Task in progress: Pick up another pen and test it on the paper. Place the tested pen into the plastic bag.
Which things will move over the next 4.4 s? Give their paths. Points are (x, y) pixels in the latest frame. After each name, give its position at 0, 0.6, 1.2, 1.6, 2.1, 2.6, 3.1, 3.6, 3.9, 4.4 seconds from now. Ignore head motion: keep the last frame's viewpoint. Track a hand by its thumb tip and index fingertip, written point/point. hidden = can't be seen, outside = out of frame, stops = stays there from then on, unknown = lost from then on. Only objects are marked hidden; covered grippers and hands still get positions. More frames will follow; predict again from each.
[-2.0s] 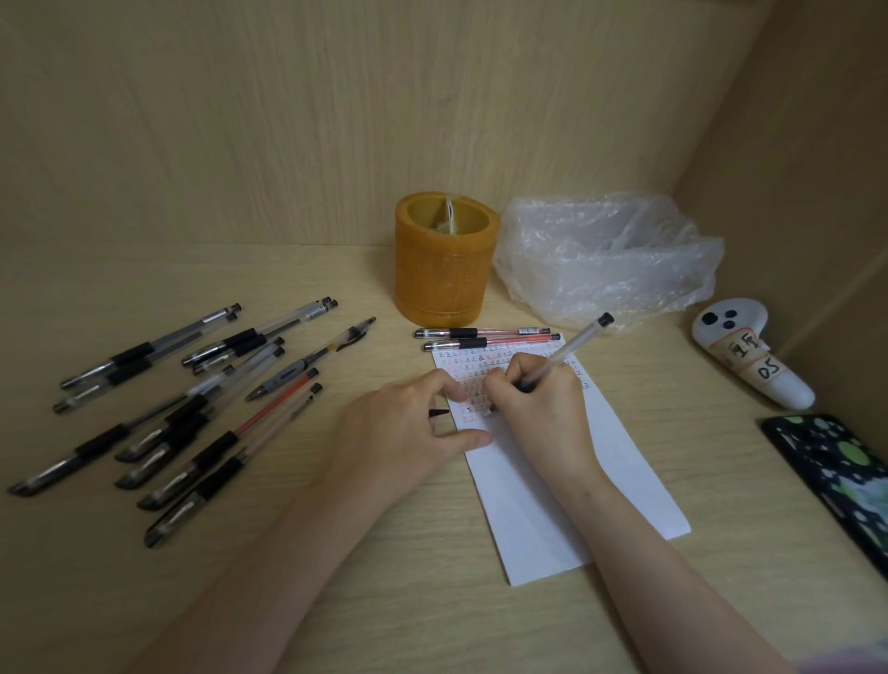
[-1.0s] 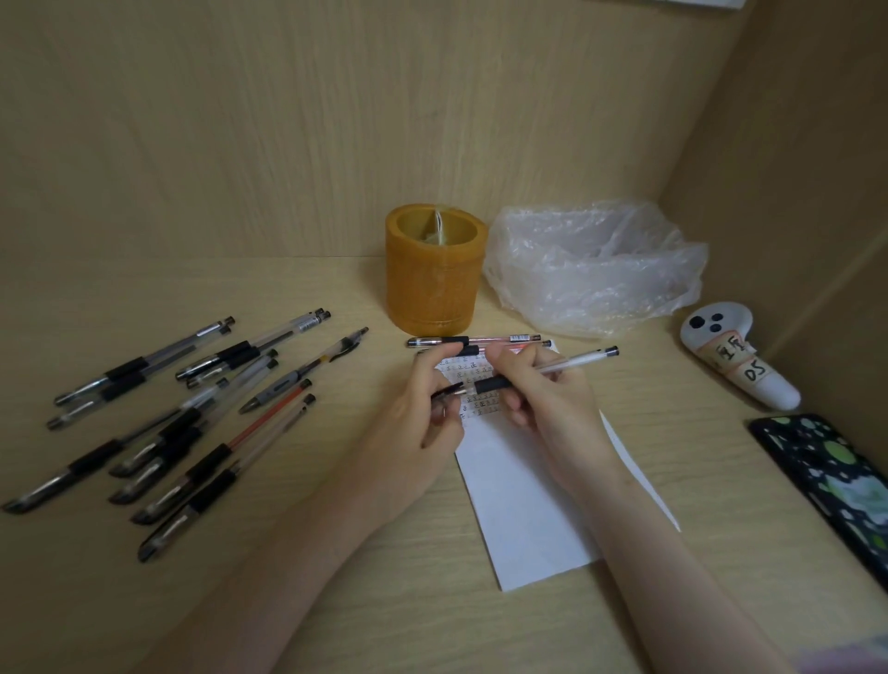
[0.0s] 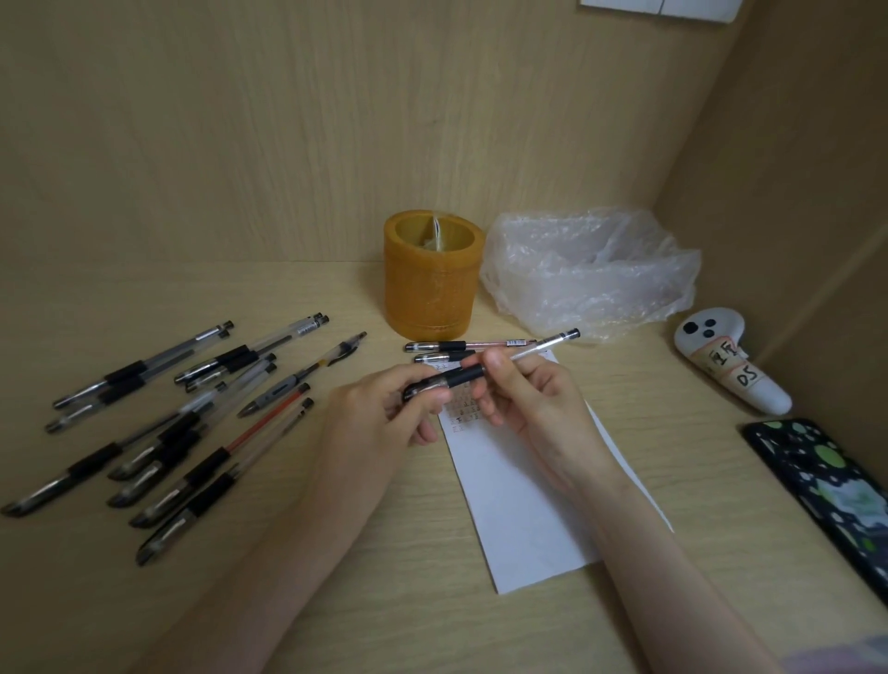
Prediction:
clear pen with black grip: (493, 364) (617, 226) hidden hidden hidden hidden hidden hidden hidden hidden
gray retractable pen: (305, 372) (305, 372) (305, 372) (305, 372) (339, 366) (465, 368) (558, 390) (550, 391) (554, 348) (556, 370)
left hand: (446, 391)/(455, 374) (495, 431)/(472, 371) (496, 457)/(472, 381) (373, 375)/(374, 344) (323, 372)/(330, 342) (469, 396)/(457, 364) (486, 448)/(464, 404) (490, 471)/(470, 401) stops
right hand: (489, 351)/(458, 363) (620, 200)/(589, 233) (606, 221)/(605, 230) (509, 345)/(484, 351) (506, 350)/(484, 357) (484, 349)/(464, 344) (605, 307)/(603, 363) (563, 329)/(510, 318) (533, 321)/(518, 343) (478, 356)/(497, 393)

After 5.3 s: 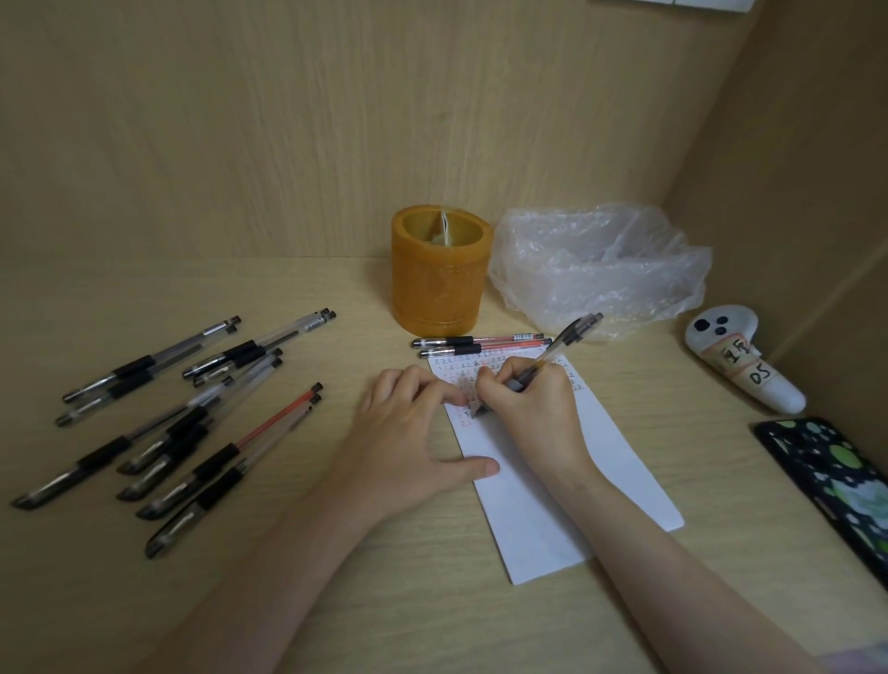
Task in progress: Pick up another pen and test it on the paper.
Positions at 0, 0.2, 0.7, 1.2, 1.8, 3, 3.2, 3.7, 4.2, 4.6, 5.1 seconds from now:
gray retractable pen: (538, 363) (538, 364) (539, 362) (537, 364) (538, 363) (539, 363) (540, 363) (538, 363) (540, 362) (576, 356) (590, 361)
right hand: (483, 371)/(498, 405) (482, 372)/(495, 406) (487, 375)/(497, 406) (482, 374)/(490, 407) (486, 377)/(495, 406) (486, 378)/(494, 406) (485, 374)/(495, 406) (484, 383)/(491, 410) (485, 384)/(495, 409) (510, 329)/(518, 381) (562, 310)/(558, 329)

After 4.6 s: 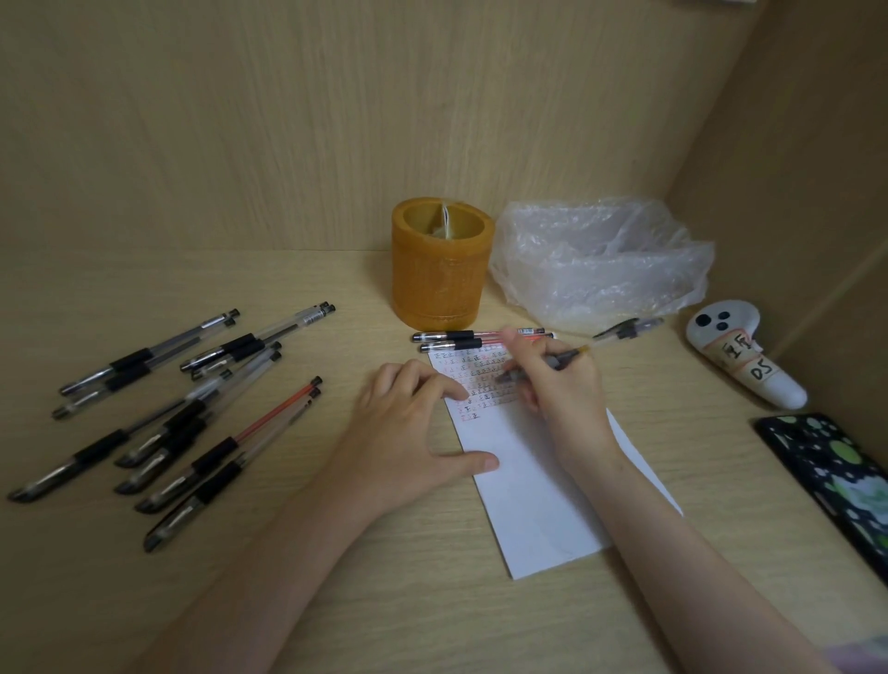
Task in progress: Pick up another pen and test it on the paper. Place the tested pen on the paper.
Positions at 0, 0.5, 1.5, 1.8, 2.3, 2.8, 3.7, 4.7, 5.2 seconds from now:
gray retractable pen: (579, 350) (592, 355) (572, 370) (574, 358) (495, 354) stops
red ink pen with black grip: (230, 443) (230, 443) (230, 443) (202, 467) (342, 367) (474, 394) (508, 356) (573, 359) (545, 360)
left hand: (502, 459)/(477, 390) (501, 458)/(474, 382) (318, 366)/(321, 344) (318, 377)/(313, 366) (378, 357)/(381, 327) (500, 400)/(501, 361) (466, 378)/(477, 377) (499, 438)/(465, 394) (499, 437)/(464, 394)
right hand: (511, 323)/(519, 376) (564, 304)/(559, 323) (627, 302)/(595, 339) (572, 318)/(526, 336) (525, 346)/(500, 363) (447, 426)/(433, 395) (496, 338)/(487, 351) (488, 345)/(525, 390) (489, 368)/(508, 401)

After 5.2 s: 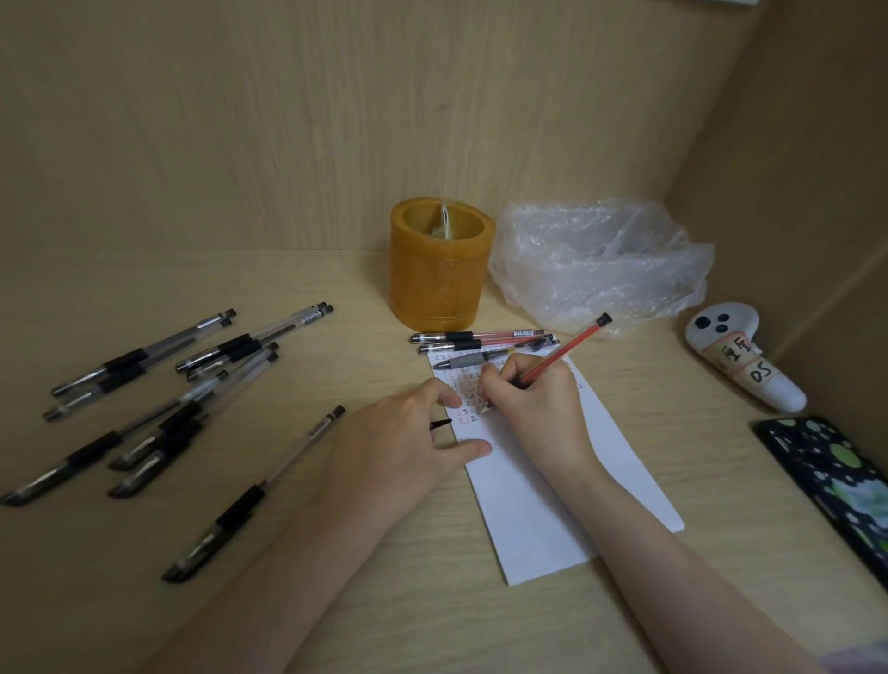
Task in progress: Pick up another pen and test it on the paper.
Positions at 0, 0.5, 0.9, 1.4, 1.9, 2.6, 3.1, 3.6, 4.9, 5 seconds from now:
red ink pen with black grip: (545, 363) (544, 363) (547, 364) (548, 363) (551, 364) (549, 364) (571, 360) (581, 359) (515, 370) (516, 371)
left hand: (499, 440)/(463, 396) (498, 439)/(462, 395) (498, 438)/(465, 394) (498, 436)/(465, 393) (498, 438)/(465, 392) (498, 436)/(465, 392) (499, 437)/(466, 393) (447, 385)/(456, 352) (454, 387)/(463, 372) (450, 387)/(460, 373)
right hand: (489, 370)/(508, 403) (486, 371)/(501, 402) (489, 372)/(510, 403) (489, 374)/(507, 401) (489, 371)/(508, 402) (485, 378)/(505, 406) (496, 366)/(510, 393) (520, 328)/(524, 351) (493, 351)/(493, 368) (492, 354)/(491, 367)

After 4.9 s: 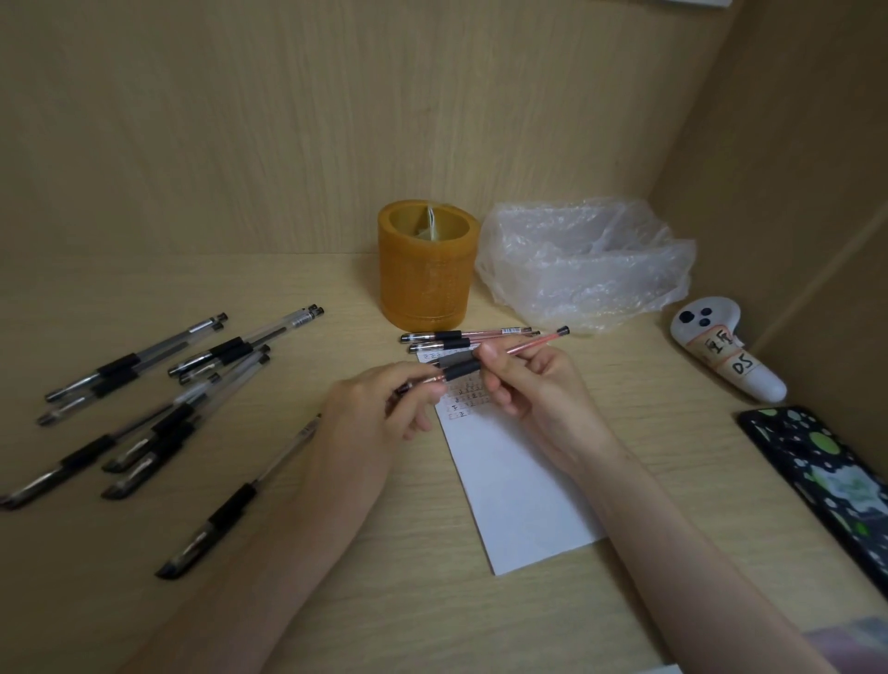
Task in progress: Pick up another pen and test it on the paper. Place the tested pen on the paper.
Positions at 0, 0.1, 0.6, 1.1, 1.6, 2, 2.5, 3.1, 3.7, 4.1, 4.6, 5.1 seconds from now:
clear pen with black grip: (250, 491) (250, 491) (250, 491) (321, 417) (418, 366) (460, 378) (476, 365) (556, 350) (549, 361) stops
left hand: (440, 384)/(450, 369) (437, 384)/(446, 370) (434, 380)/(420, 334) (370, 422)/(332, 389) (439, 375)/(389, 322) (476, 391)/(433, 341) (450, 383)/(458, 388) (479, 435)/(452, 384) stops
right hand: (478, 348)/(479, 364) (477, 351)/(476, 363) (537, 329)/(534, 334) (536, 343)/(545, 325) (456, 354)/(433, 365) (471, 354)/(461, 368) (468, 356)/(474, 354) (535, 322)/(488, 337) (500, 360)/(504, 394) (492, 362)/(501, 396) (496, 368)/(504, 397) (495, 374)/(505, 399)

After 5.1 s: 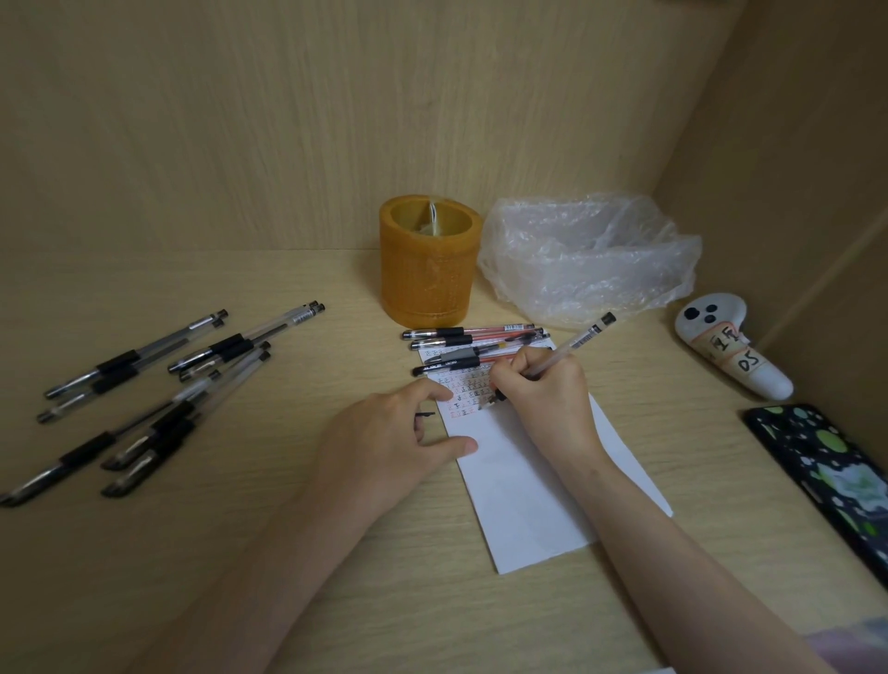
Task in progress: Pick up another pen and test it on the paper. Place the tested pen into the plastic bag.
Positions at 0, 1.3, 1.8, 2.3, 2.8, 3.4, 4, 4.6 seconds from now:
clear pen with black grip: (549, 360) (589, 347) (537, 353) (494, 357) (496, 346) (624, 217) hidden hidden
clear pen with black grip: (187, 407) (187, 407) (187, 407) (187, 407) (187, 407) (187, 407) (187, 407) (208, 408)
left hand: (482, 433)/(456, 384) (478, 425)/(460, 379) (446, 387)/(435, 305) (444, 378)/(452, 364) (465, 379)/(466, 384) (458, 400)/(462, 376) (324, 355)/(335, 322) (288, 373)/(314, 330)
right hand: (497, 371)/(507, 397) (538, 307)/(515, 338) (503, 333)/(503, 343) (487, 346)/(476, 359) (483, 334)/(467, 352) (599, 201)/(601, 209) (485, 338)/(468, 343) (492, 341)/(474, 346)

